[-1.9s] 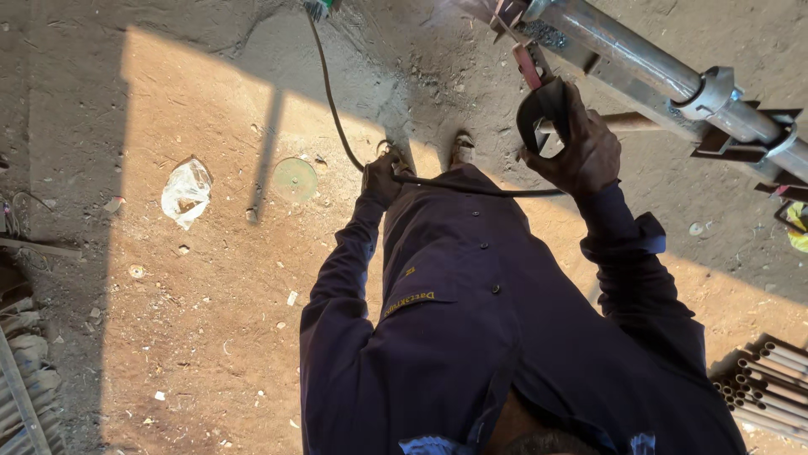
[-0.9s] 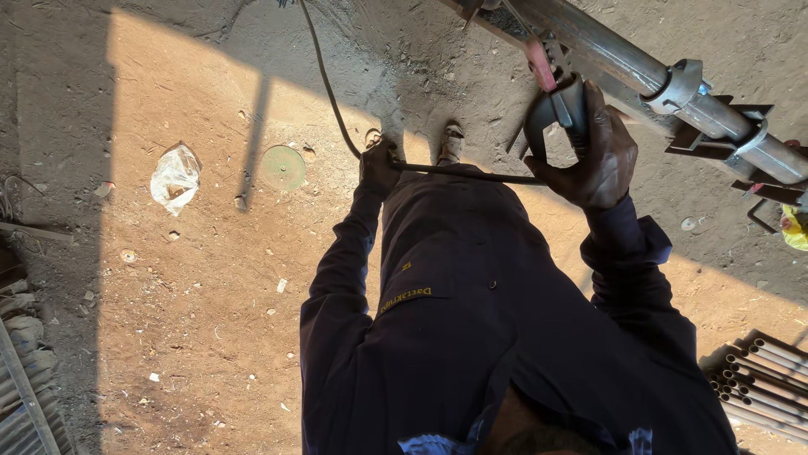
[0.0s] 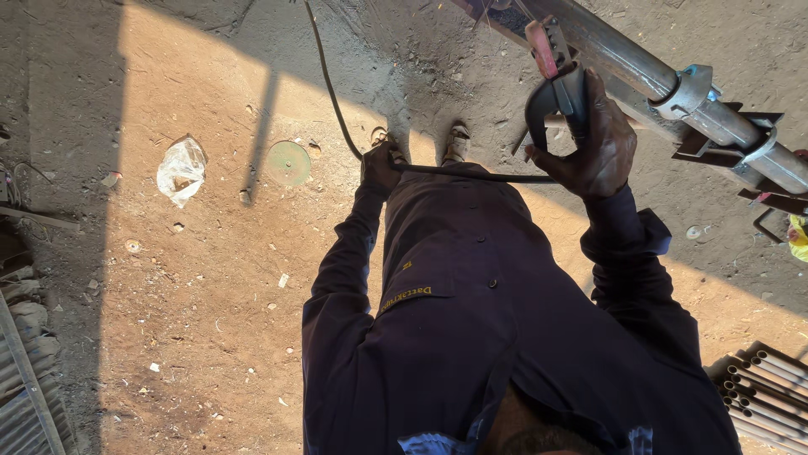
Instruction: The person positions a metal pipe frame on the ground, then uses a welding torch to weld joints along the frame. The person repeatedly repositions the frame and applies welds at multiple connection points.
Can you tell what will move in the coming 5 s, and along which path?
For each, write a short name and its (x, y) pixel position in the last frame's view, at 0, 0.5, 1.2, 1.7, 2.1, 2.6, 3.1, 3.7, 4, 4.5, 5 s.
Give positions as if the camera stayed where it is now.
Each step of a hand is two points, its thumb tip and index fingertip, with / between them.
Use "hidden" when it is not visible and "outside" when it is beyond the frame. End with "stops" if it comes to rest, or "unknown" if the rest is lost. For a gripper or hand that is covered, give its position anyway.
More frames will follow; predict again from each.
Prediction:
right hand: (524, 148)/(594, 76) (526, 145)/(599, 72) (522, 140)/(591, 68) (522, 133)/(586, 62) stops

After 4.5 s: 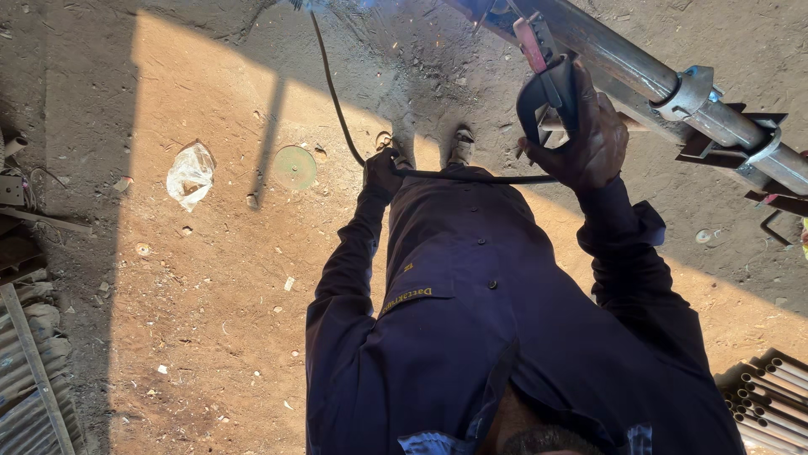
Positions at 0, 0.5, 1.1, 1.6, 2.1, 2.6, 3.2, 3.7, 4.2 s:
welding electrode holder with red tip: (548, 81) (551, 80) (546, 79) (544, 78) (545, 75) (564, 81) (566, 103) (545, 109) (531, 35)
black welding cable: (404, 173) (406, 173) (403, 174) (401, 175) (401, 174) (402, 174) (412, 155) (441, 76) (424, 43)
steel pipe with cup collars: (615, 52) (615, 52) (615, 52) (615, 52) (615, 52) (615, 52) (615, 52) (615, 52) (583, 6)
left hand: (411, 165)/(398, 152) (412, 167)/(398, 153) (409, 166)/(395, 154) (406, 167)/(395, 153) (405, 169)/(395, 154) (409, 167)/(396, 155) (413, 160)/(409, 138) (379, 46)/outside outside
right hand: (522, 138)/(583, 63) (523, 138)/(584, 62) (517, 137)/(578, 60) (518, 136)/(577, 63) (519, 135)/(578, 57) (527, 137)/(596, 66) (538, 144)/(581, 84) (500, 151)/(566, 103) (501, 83)/(546, 31)

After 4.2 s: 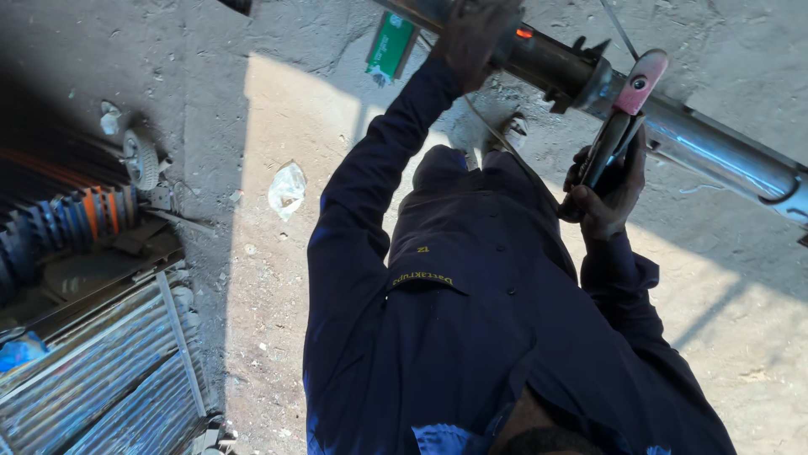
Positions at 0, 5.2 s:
welding electrode holder with red tip: (616, 133) (382, 112)
black welding cable: (499, 136) (344, 77)
steel pipe with cup collars: (675, 129) outside
left hand: (499, 57)/(515, 2) outside
right hand: (577, 186)/(635, 121) (332, 147)/(411, 111)

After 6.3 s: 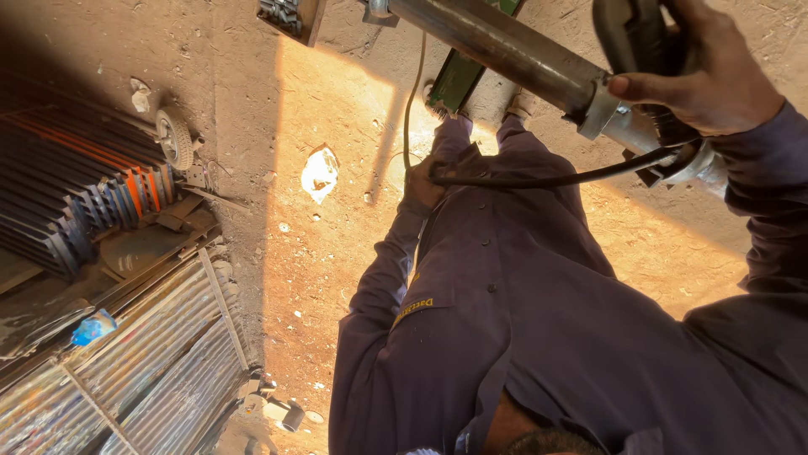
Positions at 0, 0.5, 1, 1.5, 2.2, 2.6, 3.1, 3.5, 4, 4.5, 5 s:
welding electrode holder with red tip: (638, 44) (616, 39) (605, 38) (605, 34) (603, 33) (604, 30) (605, 32) (597, 40) (590, 40) stops
right hand: (611, 89)/outside (591, 84)/outside (585, 86)/outside (582, 80)/outside (585, 82)/outside (585, 78)/outside (584, 90)/outside (581, 108)/outside (576, 111)/outside (570, 103)/outside (572, 105)/outside

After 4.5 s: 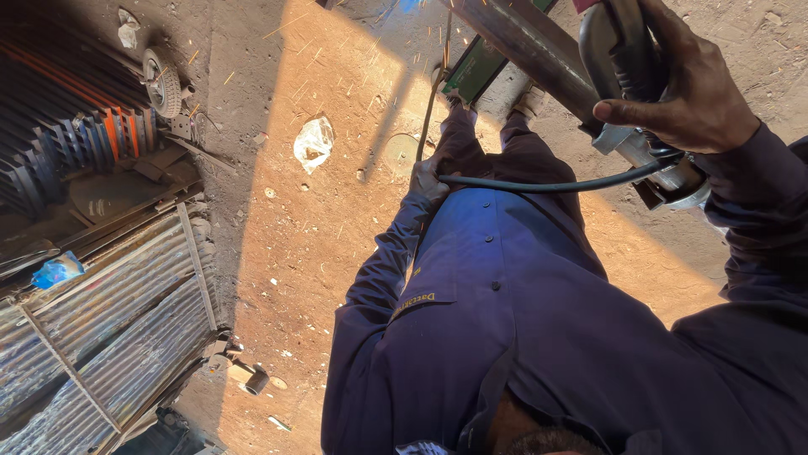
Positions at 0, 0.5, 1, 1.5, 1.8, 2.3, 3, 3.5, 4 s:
welding electrode holder with red tip: (622, 56) (622, 56) (621, 50) (618, 54) (616, 57) (624, 70) (622, 125) (520, 161) (494, 171)
black welding cable: (447, 179) (447, 180) (447, 180) (446, 181) (447, 181) (448, 182) (449, 125) (406, 114) (390, 102)
steel pipe with cup collars: (534, 48) (534, 48) (534, 48) (534, 48) (534, 48) (534, 48) (534, 48) (511, 52) (486, 56)
left hand: (461, 177)/(450, 158) (462, 177)/(452, 157) (462, 179)/(451, 158) (460, 175)/(450, 157) (460, 177)/(450, 159) (459, 178)/(450, 161) (445, 112)/(439, 86) unknown
right hand: (591, 120)/outside (593, 122)/outside (589, 120)/outside (586, 119)/outside (587, 115)/(614, 2) (596, 127)/(632, 7) (588, 173)/(641, 87) (497, 208)/(510, 168) (485, 222)/(477, 176)

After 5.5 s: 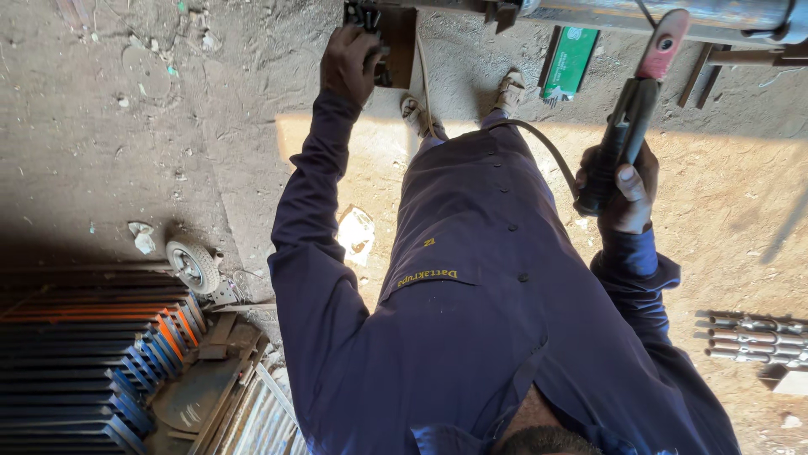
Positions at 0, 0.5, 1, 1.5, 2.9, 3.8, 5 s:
welding electrode holder with red tip: (629, 116) (612, 124) (621, 108) outside (604, 5) outside outside
black welding cable: (511, 123) (515, 123) (517, 115) (550, 120) (511, 171) stops
steel pipe with cup collars: (619, 8) (594, 1) (594, 2) (777, 4) stops
left hand: (377, 50)/(375, 43) outside outside (541, 127)/(549, 112) (521, 164)/(501, 170) (512, 165)/(496, 162) (511, 163)/(495, 159)
right hand: (627, 167)/(608, 128) (602, 173)/(593, 147) (591, 171)/(608, 115) (750, 44)/outside (608, 73)/outside (602, 68)/outside (596, 70)/outside

